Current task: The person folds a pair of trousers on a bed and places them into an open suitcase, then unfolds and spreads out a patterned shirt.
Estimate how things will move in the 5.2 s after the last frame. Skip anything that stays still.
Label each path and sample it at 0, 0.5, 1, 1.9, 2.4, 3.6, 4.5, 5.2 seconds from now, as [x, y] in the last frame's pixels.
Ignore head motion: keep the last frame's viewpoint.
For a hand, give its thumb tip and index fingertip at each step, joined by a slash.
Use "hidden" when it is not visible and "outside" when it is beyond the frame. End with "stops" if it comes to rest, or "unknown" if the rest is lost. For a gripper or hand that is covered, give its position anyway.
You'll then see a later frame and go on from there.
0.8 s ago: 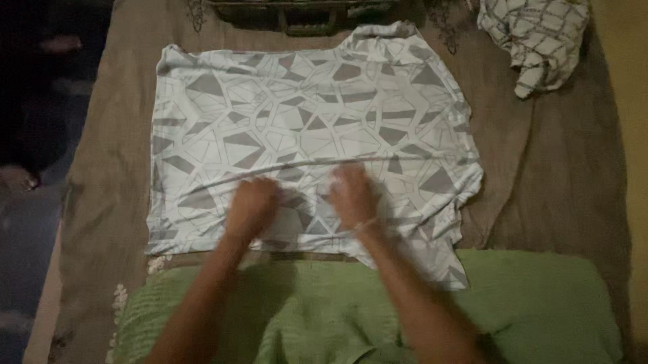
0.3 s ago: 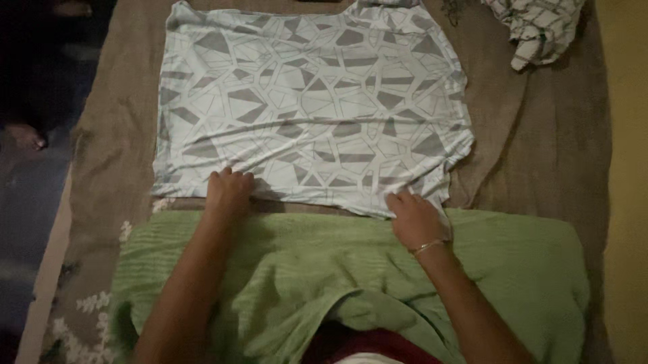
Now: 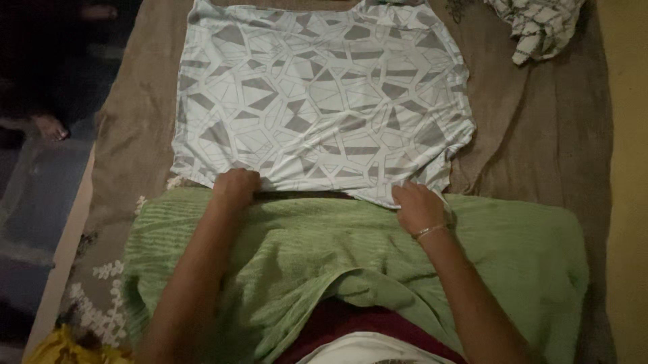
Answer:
white and grey geometric patterned shirt: [324, 101] [329, 102] [341, 105] [335, 102] [329, 104] [333, 95] [330, 85] [335, 83]
left hand: [251, 188]/[250, 184] [256, 176]/[244, 172] [270, 134]/[245, 123] [200, 159]/[184, 176] [197, 158]/[190, 166] [186, 122]/[189, 131] [203, 136]/[194, 140] [196, 142]/[188, 144]
right hand: [404, 205]/[401, 200] [380, 199]/[400, 202] [414, 148]/[430, 129] [400, 192]/[415, 171] [426, 193]/[428, 179] [449, 98]/[448, 88] [460, 145]/[472, 140] [462, 142]/[481, 145]

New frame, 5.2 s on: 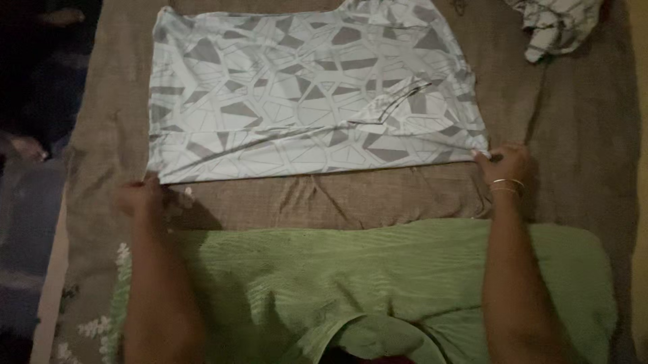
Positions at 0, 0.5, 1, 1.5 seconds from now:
left hand: [154, 184]/[145, 188] [176, 147]/[168, 133] [183, 129]/[185, 125] [194, 132]/[190, 128]
right hand: [470, 157]/[492, 160] [450, 141]/[462, 130] [432, 87]/[445, 75] [443, 86]/[452, 72]

